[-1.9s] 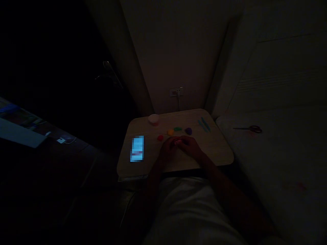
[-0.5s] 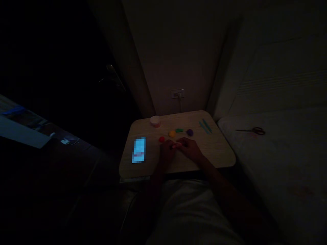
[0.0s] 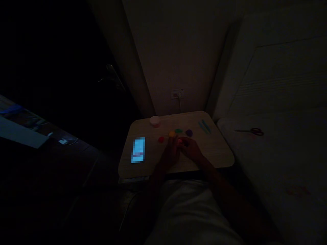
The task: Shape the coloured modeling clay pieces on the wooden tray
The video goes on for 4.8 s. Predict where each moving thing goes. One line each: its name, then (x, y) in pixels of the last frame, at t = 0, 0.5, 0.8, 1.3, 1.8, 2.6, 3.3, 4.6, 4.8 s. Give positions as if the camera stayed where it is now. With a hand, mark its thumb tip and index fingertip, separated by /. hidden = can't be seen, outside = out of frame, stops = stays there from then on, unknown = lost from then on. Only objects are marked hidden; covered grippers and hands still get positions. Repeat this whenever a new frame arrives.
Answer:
left hand: (179, 149)/(180, 136) (178, 147)/(180, 141) (179, 146)/(181, 141) (177, 145)/(175, 149) (180, 147)/(180, 142) (170, 154)/(172, 146) (171, 155)/(172, 145) (173, 151)/(172, 146) (171, 149)/(170, 146)
right hand: (177, 144)/(176, 141) (179, 143)/(178, 147) (180, 143)/(176, 143) (175, 147)/(172, 146) (179, 144)/(182, 146) (175, 161)/(173, 146) (178, 160)/(175, 146) (174, 160)/(172, 145) (172, 159)/(172, 142)

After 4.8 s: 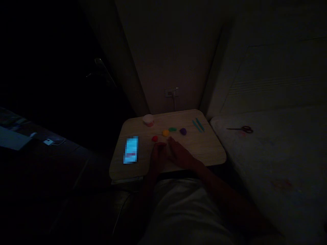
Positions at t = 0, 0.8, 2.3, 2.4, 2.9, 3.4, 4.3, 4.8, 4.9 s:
left hand: (165, 149)/(164, 145) (165, 149)/(164, 147) (173, 143)/(170, 146) (173, 143)/(170, 145) (174, 145)/(173, 142) (174, 144)/(172, 144) (174, 143)/(173, 142) (173, 144)/(173, 144) (174, 145)/(173, 145)
right hand: (166, 158)/(166, 141) (185, 145)/(182, 143) (173, 144)/(173, 144) (173, 144)/(173, 144) (176, 141)/(175, 140) (173, 145)/(174, 144) (175, 145)/(174, 143) stops

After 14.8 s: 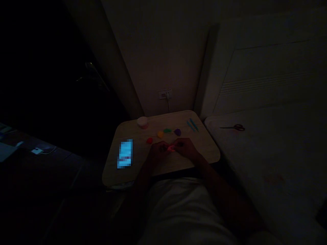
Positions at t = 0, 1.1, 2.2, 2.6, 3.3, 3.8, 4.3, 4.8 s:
left hand: (173, 151)/(170, 148) (170, 147)/(167, 147) (171, 147)/(169, 146) (171, 148)/(170, 147) (169, 147)/(169, 149) (170, 148)/(170, 149) (170, 145)/(168, 148) (169, 144)/(167, 147)

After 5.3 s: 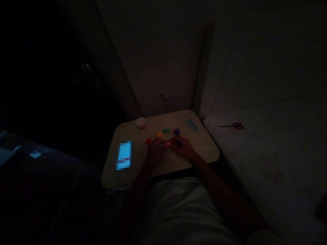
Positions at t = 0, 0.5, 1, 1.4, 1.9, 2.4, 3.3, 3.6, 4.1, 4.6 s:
right hand: (168, 145)/(170, 145) (168, 146)/(169, 146) (168, 145)/(170, 145) (169, 146)/(170, 145) (169, 147)/(170, 145) (172, 144)/(170, 142) (171, 147)/(167, 148) (173, 147)/(168, 147) (174, 149)/(164, 148) (170, 149)/(166, 145)

